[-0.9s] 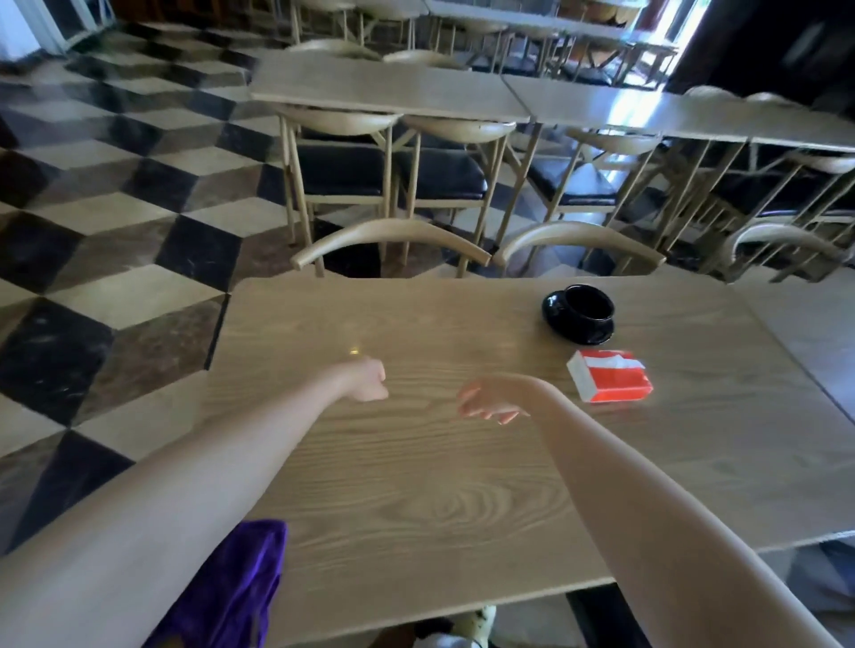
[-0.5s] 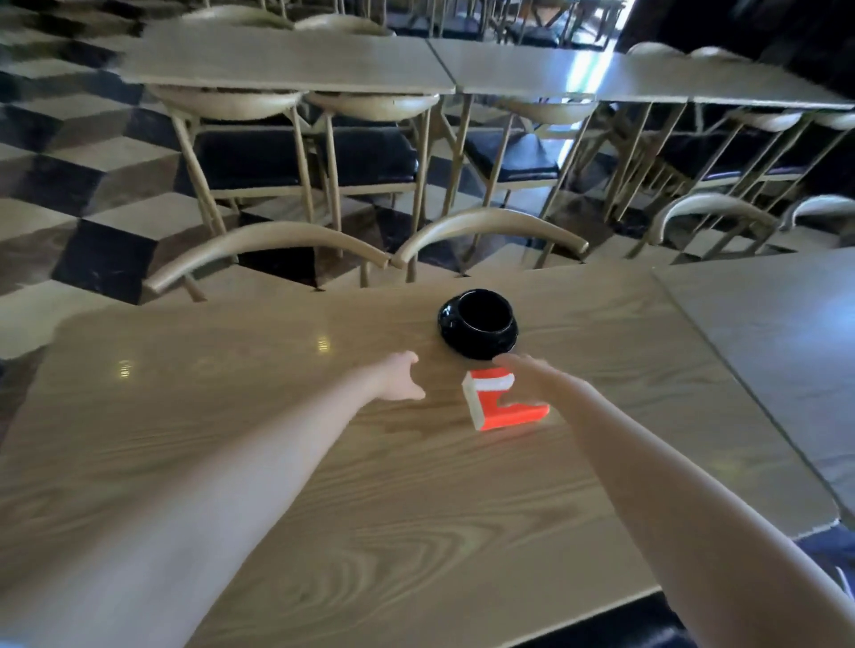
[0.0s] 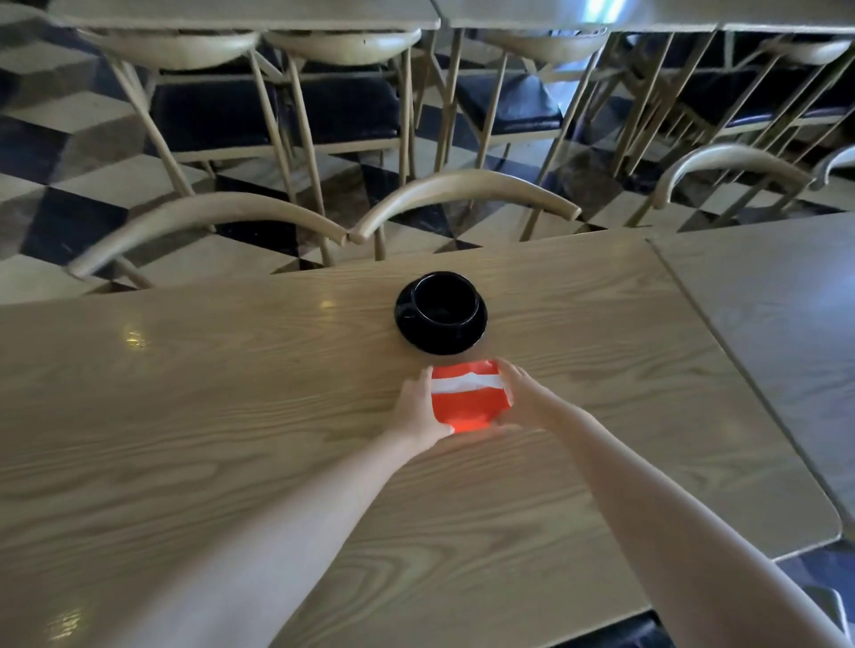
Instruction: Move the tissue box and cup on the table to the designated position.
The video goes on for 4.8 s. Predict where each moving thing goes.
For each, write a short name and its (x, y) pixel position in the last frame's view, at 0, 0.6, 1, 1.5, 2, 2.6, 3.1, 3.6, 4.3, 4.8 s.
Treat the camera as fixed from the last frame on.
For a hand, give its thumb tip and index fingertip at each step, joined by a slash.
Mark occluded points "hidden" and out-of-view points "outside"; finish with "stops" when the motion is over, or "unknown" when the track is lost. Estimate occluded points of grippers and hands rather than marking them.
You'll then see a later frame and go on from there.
red and white tissue box: (469, 395) (370, 383) (151, 379) (47, 362) (42, 363) (28, 367) stops
black cup with saucer: (441, 311) (441, 311) (441, 311) (441, 311) (441, 311) (441, 311) (441, 311) (440, 313) (347, 319) (190, 345)
left hand: (453, 427)/(426, 363) (341, 422)/(319, 359) (92, 425)/(74, 377) outside outside (298, 334)/(302, 308) (415, 330)/(407, 307) (408, 323)/(399, 299) (309, 334)/(302, 309) (137, 364)/(134, 340)
right hand: (491, 430)/(491, 363) (390, 415)/(394, 348) (159, 406)/(169, 351) (29, 389)/(61, 330) (78, 372)/(108, 312) (375, 358)/(376, 336) (487, 340)/(492, 317) (483, 326)/(471, 311) (398, 330)/(378, 312) (251, 352)/(232, 336)

